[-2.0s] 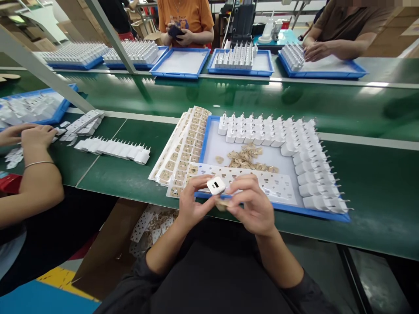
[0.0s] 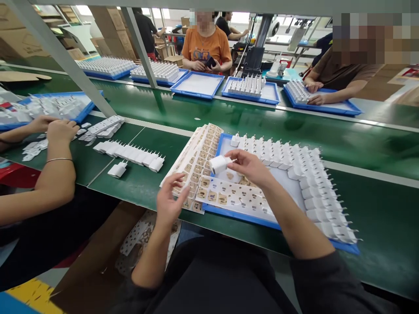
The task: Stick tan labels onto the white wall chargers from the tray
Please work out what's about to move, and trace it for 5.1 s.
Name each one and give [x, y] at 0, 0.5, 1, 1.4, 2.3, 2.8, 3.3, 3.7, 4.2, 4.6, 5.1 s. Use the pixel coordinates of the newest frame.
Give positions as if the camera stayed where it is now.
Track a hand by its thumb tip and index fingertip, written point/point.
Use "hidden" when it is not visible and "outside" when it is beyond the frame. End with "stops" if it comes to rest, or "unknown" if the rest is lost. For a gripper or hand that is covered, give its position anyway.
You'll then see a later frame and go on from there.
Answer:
white wall charger: [219, 163] [223, 196] [201, 197] [193, 199] [196, 196] [198, 201] [196, 196] [198, 195] [196, 193] [206, 186] [210, 203]
white label sheet: [239, 197] [239, 197] [239, 197] [249, 199] [250, 198] [250, 199] [250, 200] [250, 192] [246, 187] [246, 185] [246, 181]
left hand: [187, 186]/[182, 175] [227, 209]/[226, 185] [206, 193]/[208, 190] [197, 193]/[200, 187] [199, 190]/[201, 189] [196, 198]/[201, 192] [193, 189]/[200, 188] [197, 189]/[202, 188] [196, 188]/[201, 189] [206, 188]/[206, 181] [204, 202]/[212, 193]
right hand: [226, 163]/[223, 156] [230, 187]/[225, 192] [229, 191]/[224, 188] [216, 197]/[211, 190] [214, 195]/[211, 197] [213, 194]/[214, 194] [215, 196]/[214, 187] [221, 192]/[217, 185] [221, 194]/[218, 196] unknown

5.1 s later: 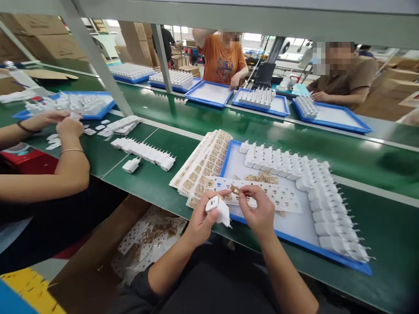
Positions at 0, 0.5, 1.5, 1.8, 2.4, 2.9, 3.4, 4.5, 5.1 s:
white wall charger: [218, 209] [231, 196] [258, 190] [266, 195] [261, 191] stops
tan label: [236, 190] [238, 197] [254, 203] [262, 198] [256, 197] [255, 196] [253, 197] [249, 194] [248, 199]
left hand: [215, 207]/[221, 198] [221, 196]/[227, 193] [251, 205]/[255, 184] [255, 205]/[260, 191] [253, 200]/[253, 188] [252, 200]/[254, 188] [252, 200]/[254, 189] [247, 199]/[245, 188] [249, 200]/[248, 194]
right hand: [241, 192]/[238, 190] [244, 192]/[241, 190] [260, 197]/[260, 197] [267, 194]/[267, 194] [262, 195]/[262, 194] [261, 194]/[261, 194] [258, 195]/[260, 193] [249, 197]/[250, 186] [252, 194]/[252, 192]

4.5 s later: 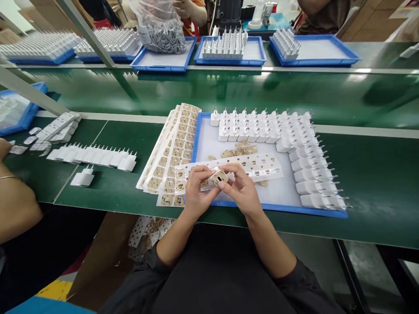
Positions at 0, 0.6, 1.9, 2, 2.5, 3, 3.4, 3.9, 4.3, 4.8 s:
white wall charger: [218, 178] [217, 180] [213, 179] [212, 179] [217, 179] [191, 176] [96, 180] [85, 185] stops
tan label: [219, 178] [217, 186] [244, 145] hidden hidden hidden hidden hidden hidden hidden
left hand: [220, 183]/[214, 172] [221, 184]/[216, 180] [219, 184]/[213, 171] [219, 183]/[212, 168] [220, 185]/[216, 171] [197, 183]/[186, 166] [106, 184]/[95, 181] [104, 180]/[92, 176] [182, 165]/[182, 155] [201, 169]/[197, 157]
right hand: [218, 183]/[218, 170] [220, 179]/[219, 177] [245, 148]/[241, 140] [244, 152]/[236, 144] [239, 158]/[233, 152] [237, 158]/[233, 152] [236, 158]/[232, 153] [232, 162]/[228, 157] [234, 158]/[232, 159] [239, 155]/[236, 157]

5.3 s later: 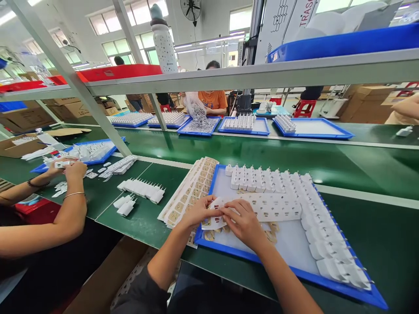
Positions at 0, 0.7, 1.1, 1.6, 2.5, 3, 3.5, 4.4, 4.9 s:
white wall charger: [229, 170] [229, 170] [229, 170] [229, 170] [228, 172] [228, 191] [241, 203] stops
white label sheet: [252, 208] [252, 211] [253, 213] [249, 209] [237, 223] stops
tan label: hidden hidden hidden hidden [231, 212] [238, 203] [245, 207] [243, 203] [241, 203]
left hand: [225, 214]/[220, 206] [224, 217]/[222, 205] [224, 218]/[222, 207] [219, 214]/[221, 204] [234, 189]/[231, 176] [231, 191]/[227, 181] [241, 207]/[243, 199] [239, 209]/[238, 196] [241, 211]/[241, 197]
right hand: [226, 214]/[220, 210] [226, 214]/[223, 215] [228, 214]/[224, 216] [230, 219]/[228, 222] [234, 211]/[231, 213] [244, 201]/[244, 201] [249, 200]/[249, 203] [248, 197]/[249, 199] [247, 198]/[247, 200]

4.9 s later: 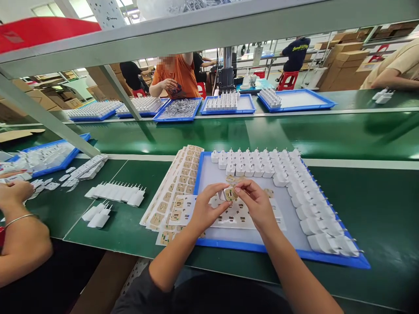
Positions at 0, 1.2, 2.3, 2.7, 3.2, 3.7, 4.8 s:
left hand: [231, 202]/[229, 186] [231, 203]/[230, 188] [231, 203]/[230, 186] [231, 203]/[229, 186] [230, 203]/[230, 187] [227, 200]/[224, 186] [231, 204]/[229, 195]
right hand: [235, 188]/[236, 189] [233, 188]/[235, 190] [234, 189]/[237, 191] [234, 189]/[236, 190] [233, 190]/[235, 191] [227, 197]/[225, 185] [231, 194]/[228, 189]

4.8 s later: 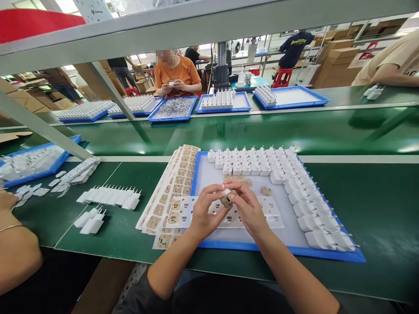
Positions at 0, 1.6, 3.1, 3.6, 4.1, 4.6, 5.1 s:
white wall charger: [227, 197] [201, 187] [101, 225] stops
white label sheet: [225, 215] [225, 215] [225, 215] [225, 215] [225, 215] [225, 215] [238, 212]
tan label: [227, 201] [231, 180] hidden hidden hidden hidden hidden
left hand: [229, 204]/[226, 196] [203, 196]/[192, 182] unknown
right hand: [229, 194]/[225, 189] [236, 186]/[235, 180] [225, 212]/[222, 211] unknown

